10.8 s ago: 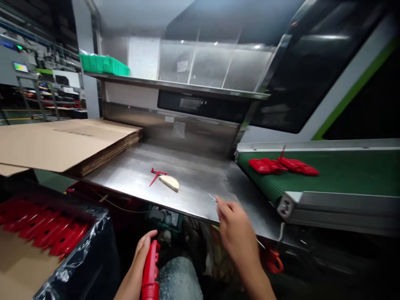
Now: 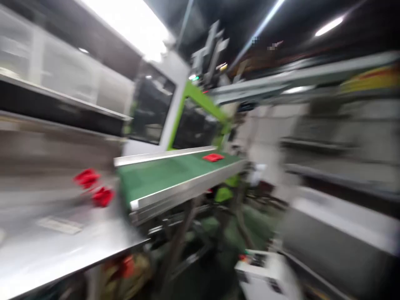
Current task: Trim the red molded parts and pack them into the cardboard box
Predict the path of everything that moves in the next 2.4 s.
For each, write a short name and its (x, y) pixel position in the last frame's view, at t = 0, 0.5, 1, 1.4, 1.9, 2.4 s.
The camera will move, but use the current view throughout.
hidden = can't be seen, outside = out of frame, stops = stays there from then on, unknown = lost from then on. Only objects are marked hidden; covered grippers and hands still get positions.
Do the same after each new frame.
red molded plastic part: (87, 178) (86, 174) outside outside hidden hidden
red molded plastic part: (102, 197) (101, 188) (32, 297) outside outside outside

